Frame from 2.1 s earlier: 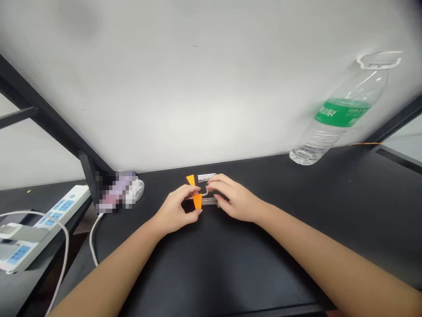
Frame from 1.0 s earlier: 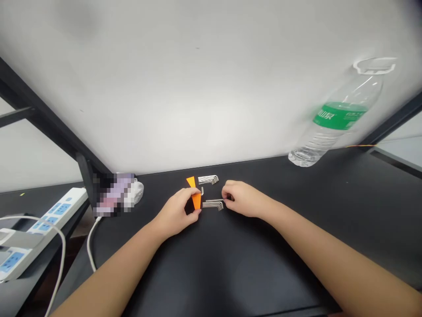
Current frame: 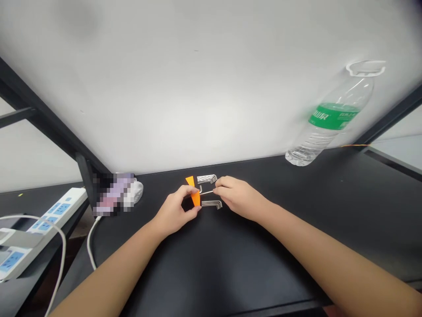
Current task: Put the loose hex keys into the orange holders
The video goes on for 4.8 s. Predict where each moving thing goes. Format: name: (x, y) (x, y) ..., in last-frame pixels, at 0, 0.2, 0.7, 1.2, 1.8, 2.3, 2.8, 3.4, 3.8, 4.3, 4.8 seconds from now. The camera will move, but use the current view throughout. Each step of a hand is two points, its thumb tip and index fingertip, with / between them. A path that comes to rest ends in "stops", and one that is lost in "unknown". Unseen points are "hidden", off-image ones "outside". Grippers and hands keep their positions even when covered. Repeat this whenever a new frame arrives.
silver hex key: (211, 202) (211, 202) (211, 202) (218, 198) (224, 195) (207, 197) (204, 198) hidden hidden hidden hidden
silver hex key: hidden hidden hidden hidden (211, 204) (211, 204) (211, 204) (212, 204) (223, 198) (208, 199) hidden
right hand: (223, 194)/(215, 198) (224, 195)/(215, 199) (223, 195)/(216, 199) (217, 208)/(210, 213) (234, 200)/(234, 201) (220, 197)/(215, 201) (214, 205)/(207, 208) (222, 202)/(220, 203) (235, 201)/(234, 202) (222, 198)/(215, 203) (219, 204)/(211, 206)

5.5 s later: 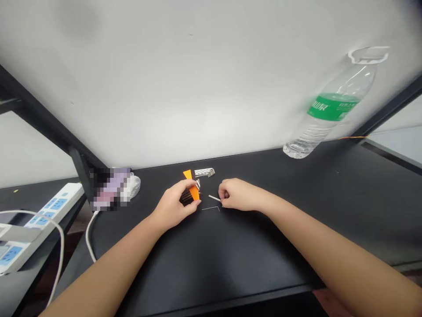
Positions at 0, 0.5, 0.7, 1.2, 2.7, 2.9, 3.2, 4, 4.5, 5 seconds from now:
orange hex key holder: (195, 193) (195, 193) (196, 192) (195, 192) (193, 197) (190, 198) (193, 199) (196, 202) (197, 198) (198, 195)
small silver hex key: (216, 197) (216, 198) (216, 197) (205, 195) (198, 197) (198, 198) (198, 200) hidden hidden hidden
left hand: (197, 201)/(197, 185) (198, 200)/(197, 185) (198, 201)/(197, 185) (197, 201)/(197, 184) (196, 199)/(200, 181) (196, 198)/(199, 179) (198, 200)/(201, 180) (202, 208)/(209, 184) (204, 208)/(201, 178) (205, 208)/(200, 177)
right hand: (227, 202)/(224, 202) (228, 203)/(226, 205) (226, 202)/(225, 202) (216, 194)/(214, 198) (210, 202)/(207, 207) unknown

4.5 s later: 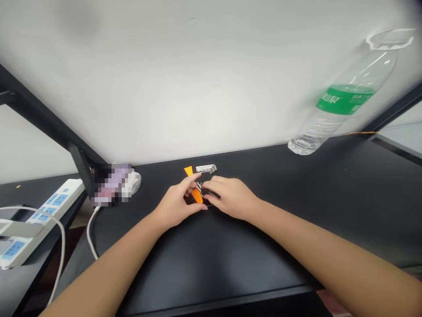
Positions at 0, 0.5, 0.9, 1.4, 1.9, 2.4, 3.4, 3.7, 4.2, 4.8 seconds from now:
small silver hex key: hidden hidden hidden hidden (216, 193) (203, 193) hidden hidden hidden hidden
thin silver hex key: (209, 207) (209, 207) (209, 207) (209, 207) (209, 207) (209, 207) (209, 207) (210, 205) (203, 196) (196, 200)
left hand: (205, 206)/(202, 175) (206, 206)/(201, 175) (205, 206)/(201, 187) (203, 201)/(201, 184) (201, 200)/(198, 183) (201, 200)/(198, 181) (199, 198)/(197, 182) (200, 198)/(197, 181) (201, 200)/(197, 182) (204, 203)/(201, 184)
right hand: (208, 196)/(206, 195) (207, 195)/(205, 198) (207, 196)/(207, 200) (208, 195)/(208, 200) (225, 196)/(225, 198) (213, 194)/(210, 199) (215, 202)/(215, 202) (223, 207)/(223, 209) (216, 198)/(216, 203) (203, 199)/(206, 200)

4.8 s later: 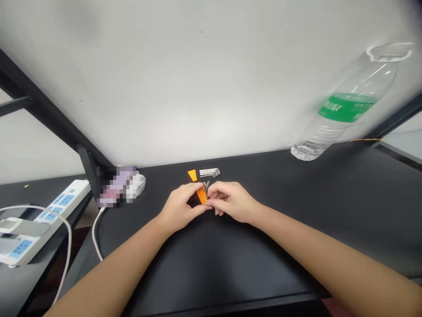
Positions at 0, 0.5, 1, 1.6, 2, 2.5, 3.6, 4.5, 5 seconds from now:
orange hex key holder: (193, 175) (193, 175) (193, 175) (194, 172) (196, 166) (195, 166) (198, 165) (199, 170) (199, 169)
large silver hex key: hidden hidden (208, 170) (209, 170) (205, 160) (206, 162) (203, 160) (203, 164) (204, 164)
left hand: (208, 206)/(205, 187) (208, 205)/(205, 186) (211, 208)/(207, 188) (197, 179)/(196, 172) (198, 173)/(198, 167) (198, 172)/(200, 165) (201, 173)/(202, 160) (202, 179)/(202, 163) (201, 179)/(202, 161)
right hand: (208, 202)/(211, 203) (206, 201)/(214, 212) (224, 177)/(220, 174) (218, 174)/(218, 170) (214, 163)/(211, 162) (215, 161)/(212, 162) (222, 173)/(221, 171) (219, 170)/(219, 170) (219, 169)/(219, 169)

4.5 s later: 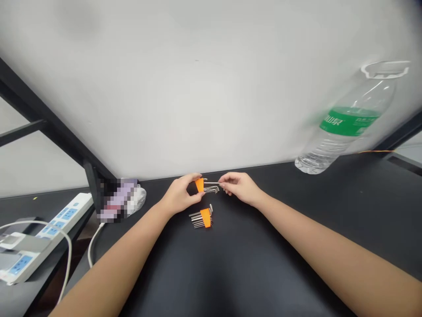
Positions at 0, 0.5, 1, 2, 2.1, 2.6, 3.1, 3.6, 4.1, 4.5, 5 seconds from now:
left hand: (203, 194)/(203, 177) (203, 194)/(203, 176) (203, 195)/(203, 177) (203, 194)/(202, 173) (203, 194)/(202, 173) (204, 194)/(202, 174) (204, 195)/(204, 177) (206, 196)/(207, 180) (207, 199)/(210, 182) (206, 196)/(206, 179) (208, 197)/(207, 177)
right hand: (220, 185)/(220, 184) (220, 184)/(221, 183) (219, 184)/(220, 185) (220, 183)/(221, 185) (220, 182)/(221, 184) (220, 182)/(221, 183) (219, 182)/(221, 182) (218, 182)/(223, 185) (211, 186)/(213, 182) (212, 183)/(215, 187) (209, 186)/(214, 185)

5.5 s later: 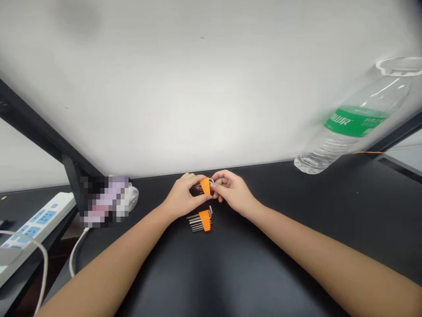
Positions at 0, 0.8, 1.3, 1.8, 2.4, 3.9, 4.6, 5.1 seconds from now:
orange hex key holder: (205, 186) (199, 183) stops
silver hex key: hidden (225, 183) (211, 181) (211, 184) (210, 182) (207, 185) hidden hidden
small silver hex key: hidden (210, 188) (210, 188) (210, 188) (210, 188) hidden (211, 187) (220, 185)
left hand: (209, 196)/(209, 183) (203, 193)/(202, 181) (203, 192)/(202, 179) (204, 192)/(202, 182) (205, 194)/(204, 181) (208, 196)/(205, 187) (204, 192)/(201, 179) (205, 193)/(203, 180)
right hand: (211, 183)/(212, 181) (232, 190)/(234, 190) (220, 184)/(215, 186) (220, 185)/(216, 189) (217, 182)/(215, 187) (212, 189)/(213, 187) (220, 186)/(217, 188) (229, 191)/(230, 191)

